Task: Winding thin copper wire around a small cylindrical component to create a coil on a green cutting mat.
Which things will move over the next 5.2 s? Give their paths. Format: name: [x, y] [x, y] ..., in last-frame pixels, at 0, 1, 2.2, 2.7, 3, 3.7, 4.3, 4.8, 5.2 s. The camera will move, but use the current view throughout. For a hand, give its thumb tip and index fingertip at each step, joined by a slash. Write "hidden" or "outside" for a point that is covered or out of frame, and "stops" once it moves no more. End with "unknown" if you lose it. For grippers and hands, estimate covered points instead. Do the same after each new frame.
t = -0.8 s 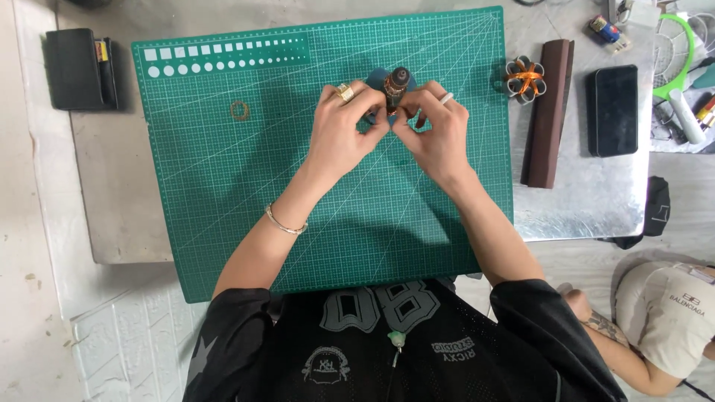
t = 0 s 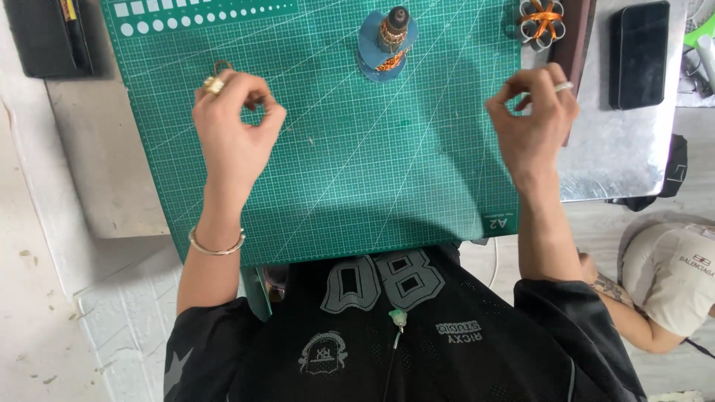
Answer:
thin copper wire: [390, 54] [390, 55] [388, 66] [386, 67] [387, 61] [392, 73] [371, 76] [385, 61] [385, 56]
left hand: [267, 99]/[271, 102] [127, 196]/[131, 195] [111, 277]/[108, 259] [360, 79]/[352, 49] [358, 76]/[360, 86] [384, 86]/[394, 90] [375, 95]/[378, 91] [361, 67]/[363, 78] [330, 60]/[331, 74]
right hand: [507, 88]/[507, 89] [664, 168]/[668, 169] outside [392, 84]/[396, 74] [415, 74]/[413, 80] [401, 72]/[398, 79] [363, 74]/[386, 86] [411, 53]/[415, 73] [431, 83]/[429, 96]

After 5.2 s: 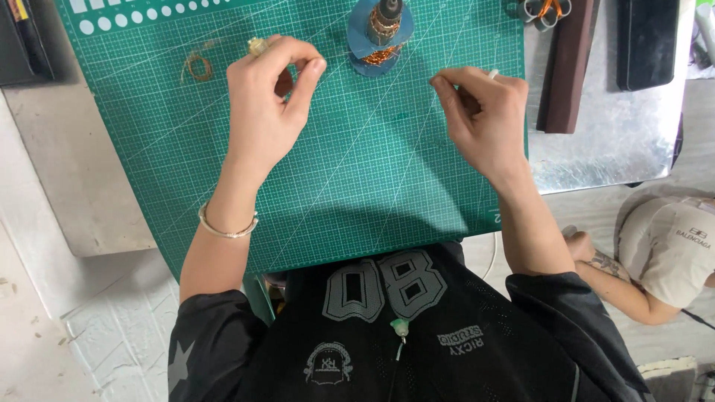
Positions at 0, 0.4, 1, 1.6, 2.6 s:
left hand: [320, 56]/[322, 72] [290, 86]/[290, 104] [360, 68]/[356, 50] [373, 56]/[380, 45] [367, 52]/[367, 51]
right hand: [437, 77]/[433, 91] [454, 81]/[450, 97] [403, 77]/[408, 54] [384, 76]/[380, 50] [407, 45]/[409, 35]

